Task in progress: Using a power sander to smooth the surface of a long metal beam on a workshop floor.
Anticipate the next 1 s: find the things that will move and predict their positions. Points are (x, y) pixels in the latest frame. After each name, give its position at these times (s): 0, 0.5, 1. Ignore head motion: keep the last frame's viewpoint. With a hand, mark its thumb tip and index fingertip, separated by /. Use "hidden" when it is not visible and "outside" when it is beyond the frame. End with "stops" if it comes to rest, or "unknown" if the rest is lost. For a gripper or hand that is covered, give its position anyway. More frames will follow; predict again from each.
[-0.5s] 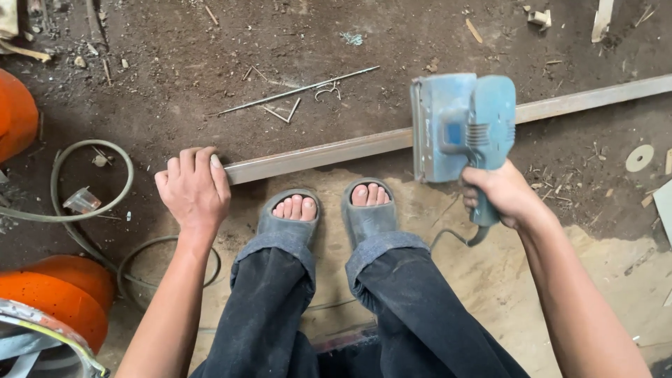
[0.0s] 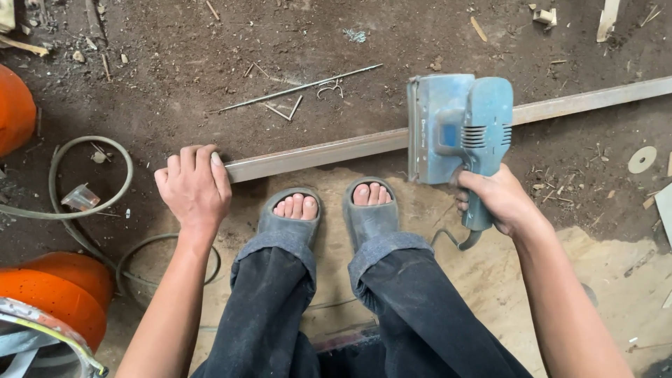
blue power sander: (462, 132) (504, 141) (486, 134)
right hand: (451, 178)/(450, 179) (477, 173)/(477, 174) (476, 179)/(471, 176)

